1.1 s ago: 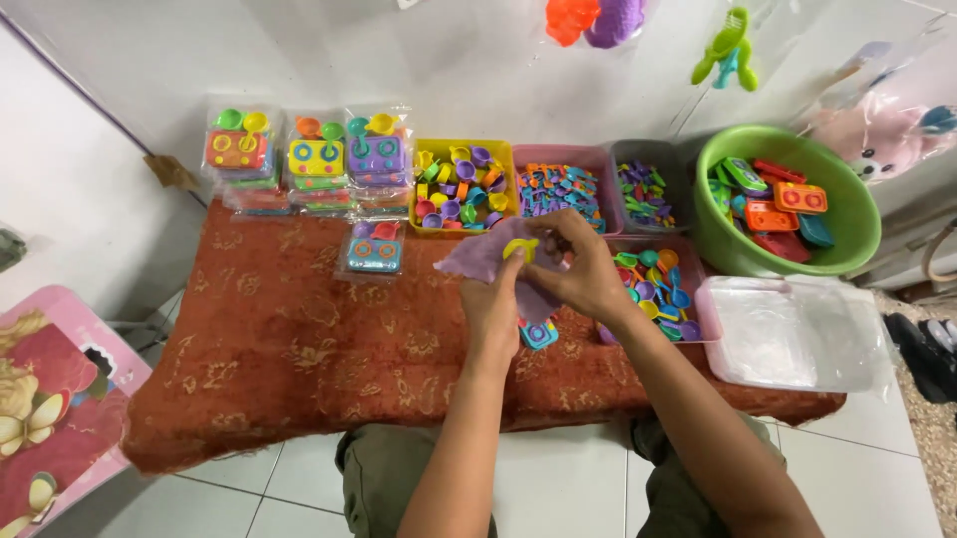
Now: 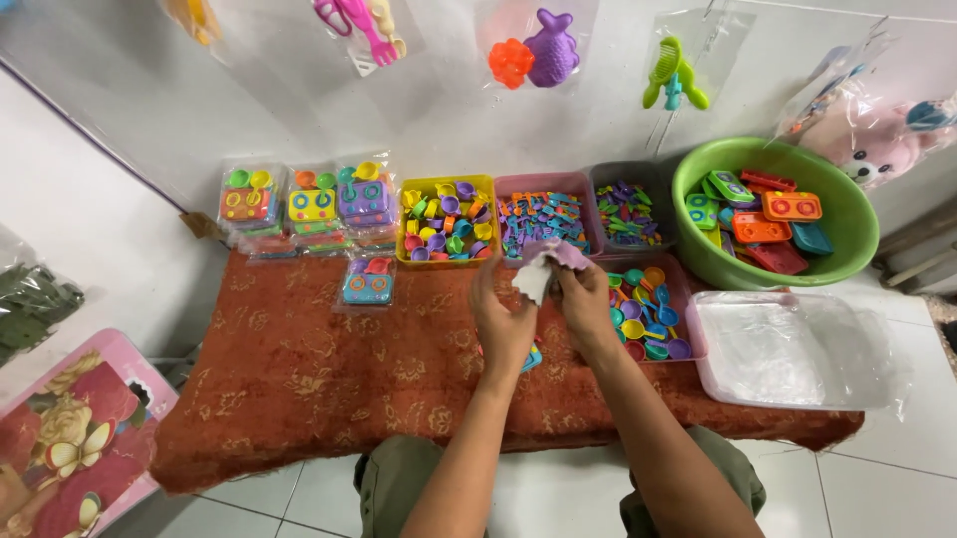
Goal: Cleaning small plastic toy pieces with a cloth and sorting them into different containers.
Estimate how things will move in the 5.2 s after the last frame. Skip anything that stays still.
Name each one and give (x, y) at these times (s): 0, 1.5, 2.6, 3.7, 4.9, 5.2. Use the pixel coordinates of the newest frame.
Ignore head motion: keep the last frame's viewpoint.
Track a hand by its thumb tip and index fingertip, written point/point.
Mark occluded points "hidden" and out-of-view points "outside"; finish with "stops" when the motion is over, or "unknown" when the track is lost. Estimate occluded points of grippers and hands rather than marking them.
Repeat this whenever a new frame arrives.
purple and white cloth: (549, 265) (535, 281) (531, 275) stops
left hand: (528, 296)/(501, 248) (520, 308)/(528, 267) (525, 294)/(530, 258) (524, 308)/(524, 266) (514, 271)/(522, 275) (512, 266)/(524, 279)
right hand: (555, 262)/(551, 271) (543, 267)/(530, 268) (537, 260)/(535, 287) (530, 270)/(524, 272) (523, 281)/(510, 280) (516, 289)/(522, 289)

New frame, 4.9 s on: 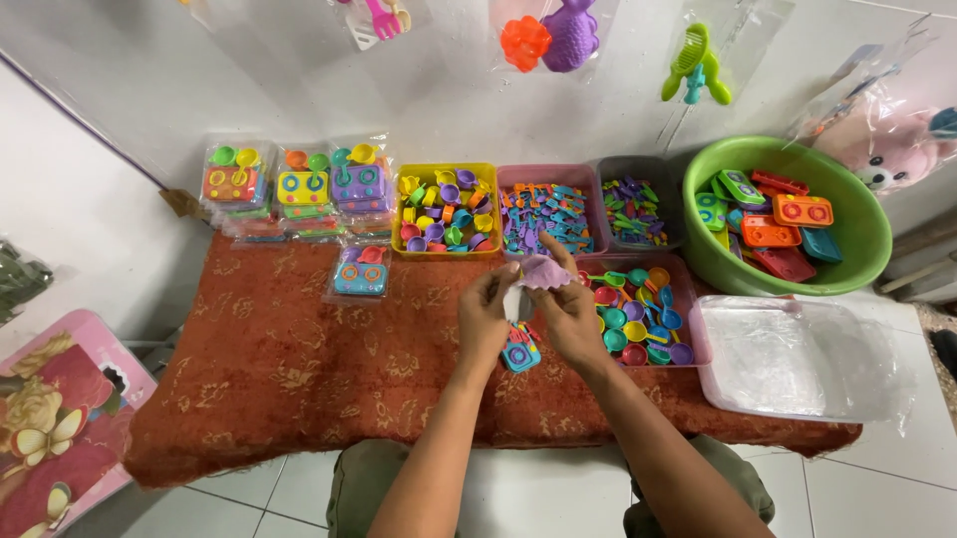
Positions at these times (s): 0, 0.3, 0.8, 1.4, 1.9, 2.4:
left hand: (520, 271)/(528, 274) (517, 263)/(529, 278) (515, 271)/(512, 261) (519, 272)/(502, 250) (517, 290)/(497, 243) (520, 292)/(521, 253)
right hand: (529, 281)/(516, 279) (520, 289)/(527, 288) (524, 288)/(522, 268) (530, 283)/(522, 264) (548, 278)/(528, 262) (538, 279)/(513, 269)

